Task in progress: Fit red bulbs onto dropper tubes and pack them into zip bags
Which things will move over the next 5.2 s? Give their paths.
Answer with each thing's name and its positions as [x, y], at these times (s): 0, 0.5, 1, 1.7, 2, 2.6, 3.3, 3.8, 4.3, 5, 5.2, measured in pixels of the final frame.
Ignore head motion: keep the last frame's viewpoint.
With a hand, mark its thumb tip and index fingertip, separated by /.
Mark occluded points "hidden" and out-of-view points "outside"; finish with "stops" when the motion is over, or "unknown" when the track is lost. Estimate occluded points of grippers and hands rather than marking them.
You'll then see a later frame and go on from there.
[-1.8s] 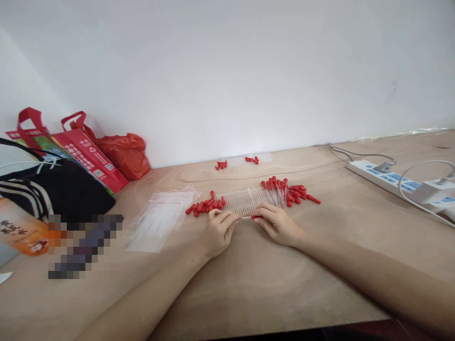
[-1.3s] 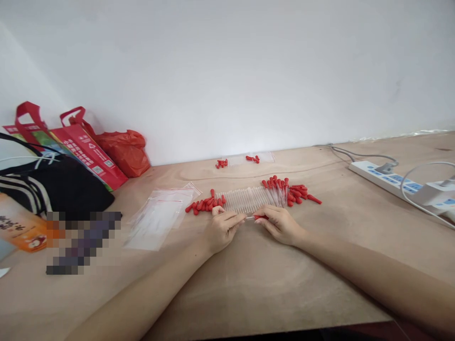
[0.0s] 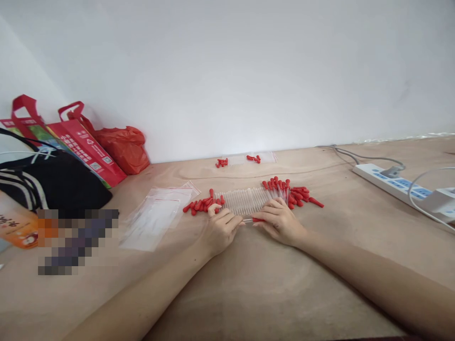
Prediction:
clear dropper tube: [244, 220] [243, 224] [280, 195] [282, 197] hidden hidden hidden hidden hidden hidden hidden
red rubber bulb: [258, 220] [256, 225] [289, 175] [285, 182] hidden hidden hidden hidden hidden hidden hidden
red rubber bulb: hidden hidden hidden hidden hidden hidden hidden [264, 202] [256, 219] [257, 224] [258, 226]
left hand: [243, 221]/[241, 224] [244, 224]/[242, 230] [240, 220]/[241, 208] [238, 218]/[237, 217] [244, 204]/[240, 203] [254, 193]/[246, 190] [242, 222]/[246, 222] [240, 221]/[243, 222] [241, 220]/[245, 221] [242, 226]/[247, 229] [242, 227]/[247, 230]
right hand: [255, 225]/[250, 220] [253, 227]/[250, 226] [287, 171]/[284, 167] [292, 181]/[295, 181] [297, 190]/[303, 192] [301, 186]/[303, 186] [300, 185]/[300, 187] [267, 204]/[259, 203] [257, 221]/[252, 220] [256, 228]/[251, 230] [256, 230]/[251, 229]

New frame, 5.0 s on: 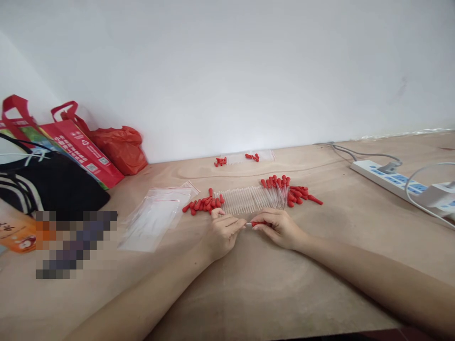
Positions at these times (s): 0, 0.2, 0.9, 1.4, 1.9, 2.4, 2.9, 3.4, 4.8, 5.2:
clear dropper tube: [243, 224] [244, 224] [243, 223] [244, 226] [251, 213] [282, 190] hidden hidden hidden hidden
red rubber bulb: [257, 223] [258, 224] [258, 223] [260, 226] [267, 204] [282, 170] hidden hidden hidden hidden
red rubber bulb: hidden hidden hidden hidden hidden hidden hidden hidden [305, 180] [270, 203]
left hand: [242, 225]/[247, 228] [242, 225]/[248, 229] [244, 225]/[248, 228] [244, 226]/[243, 232] [246, 225]/[246, 211] [242, 220]/[245, 215] [241, 220]/[241, 222] [227, 212]/[222, 216] [240, 194]/[234, 194] [240, 206]/[240, 209]
right hand: [256, 226]/[251, 228] [256, 229]/[251, 227] [253, 228]/[251, 228] [255, 231]/[252, 230] [261, 207]/[258, 199] [277, 172]/[278, 172] [296, 176]/[298, 178] [300, 189]/[298, 189] [301, 176]/[303, 180] [267, 208]/[264, 204]

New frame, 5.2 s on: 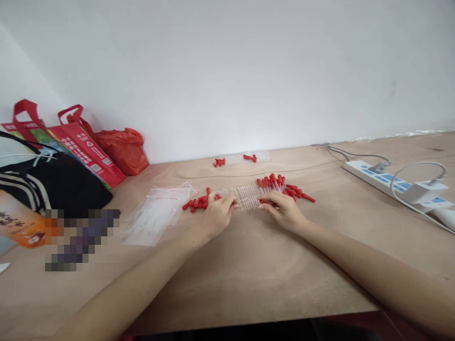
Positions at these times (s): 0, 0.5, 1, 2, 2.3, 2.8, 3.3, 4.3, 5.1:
clear dropper tube: [233, 203] [236, 214] [239, 215] [239, 219] [238, 218] [273, 188] [278, 190] hidden hidden
red rubber bulb: [264, 201] [252, 214] [253, 215] [252, 220] [251, 218] [277, 166] [276, 172] hidden hidden
left hand: [236, 203]/[237, 206] [232, 214]/[234, 217] [229, 217]/[238, 217] [232, 221]/[243, 222] [235, 220]/[243, 221] [236, 219]/[240, 212] [237, 218]/[240, 216] [237, 217]/[237, 216] [240, 197]/[235, 198]
right hand: [262, 205]/[259, 202] [252, 218]/[247, 216] [251, 219]/[246, 218] [249, 224]/[246, 225] [249, 222]/[245, 221] [273, 171]/[272, 168] [273, 175]/[274, 174] [291, 186]/[296, 187] [293, 188]/[295, 189]

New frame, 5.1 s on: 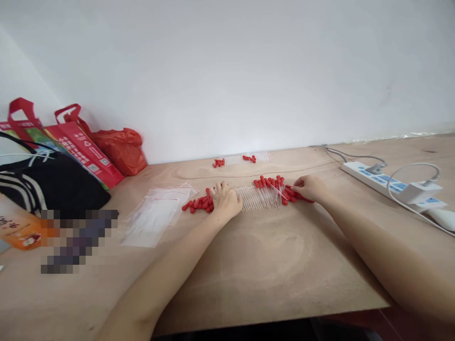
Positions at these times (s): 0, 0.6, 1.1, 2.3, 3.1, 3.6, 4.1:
clear dropper tube: hidden hidden [234, 213] [239, 218] [240, 222] [239, 221] [238, 214]
red rubber bulb: hidden hidden [258, 205] [252, 217] [253, 222] [252, 221] [253, 207]
left hand: [241, 197]/[235, 199] [239, 192]/[233, 193] [228, 214]/[232, 215] [227, 218]/[239, 217] [229, 222]/[241, 222] [232, 221]/[242, 221] [235, 218]/[237, 213]
right hand: [292, 189]/[295, 190] [296, 183]/[293, 186] [260, 208]/[253, 204] [251, 221]/[245, 221] [248, 226]/[246, 227] [246, 225]/[245, 226] [254, 209]/[252, 204]

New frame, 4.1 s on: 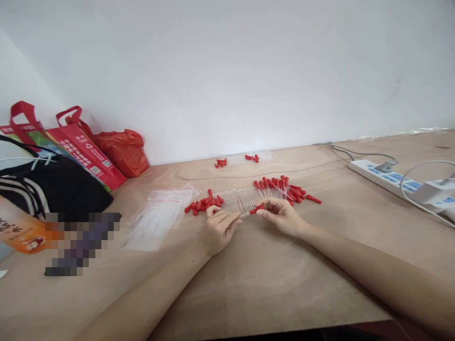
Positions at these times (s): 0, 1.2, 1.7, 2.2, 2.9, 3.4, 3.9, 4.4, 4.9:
clear dropper tube: [242, 216] [282, 191] hidden hidden hidden hidden hidden hidden hidden
red rubber bulb: [257, 209] [280, 178] hidden hidden hidden hidden hidden hidden hidden
clear dropper tube: hidden hidden hidden hidden hidden [238, 207] [241, 217] [244, 218] [245, 221]
red rubber bulb: hidden hidden hidden hidden hidden [261, 206] [257, 216] [258, 218] [258, 221]
left hand: [239, 220]/[241, 215] [233, 218]/[234, 218] [226, 211]/[221, 209] [234, 200]/[231, 198] [239, 195]/[232, 193] [227, 212]/[233, 211] [228, 219]/[238, 217] [230, 222]/[243, 217] [231, 224]/[244, 220]
right hand: [258, 211]/[256, 205] [285, 176]/[289, 178] [290, 190]/[295, 193] [292, 190]/[296, 194] [293, 182]/[294, 187] [265, 210]/[255, 204] [260, 219]/[250, 216] [257, 223]/[250, 219] [258, 225]/[251, 224]

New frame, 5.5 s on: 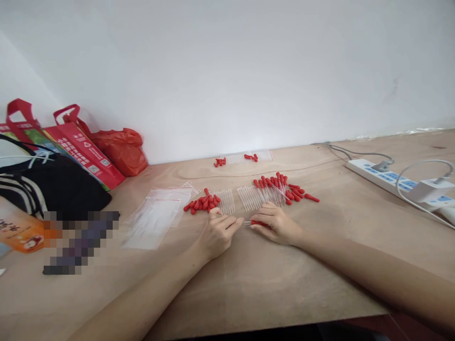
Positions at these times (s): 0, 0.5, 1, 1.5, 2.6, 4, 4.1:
clear dropper tube: [243, 223] [243, 216] [284, 174] [279, 188] hidden hidden hidden
red rubber bulb: [257, 224] [259, 211] [289, 156] [277, 171] hidden hidden hidden
left hand: [231, 223]/[245, 222] [238, 223]/[247, 215] [233, 218]/[237, 206] [234, 218]/[238, 212] [234, 218]/[237, 217] [223, 201]/[219, 200] [228, 197]/[225, 196]
right hand: [253, 227]/[250, 226] [252, 217]/[250, 210] [283, 156]/[285, 150] [271, 175]/[273, 173] [271, 192]/[270, 193] [269, 206]/[274, 209] [268, 211]/[273, 214]

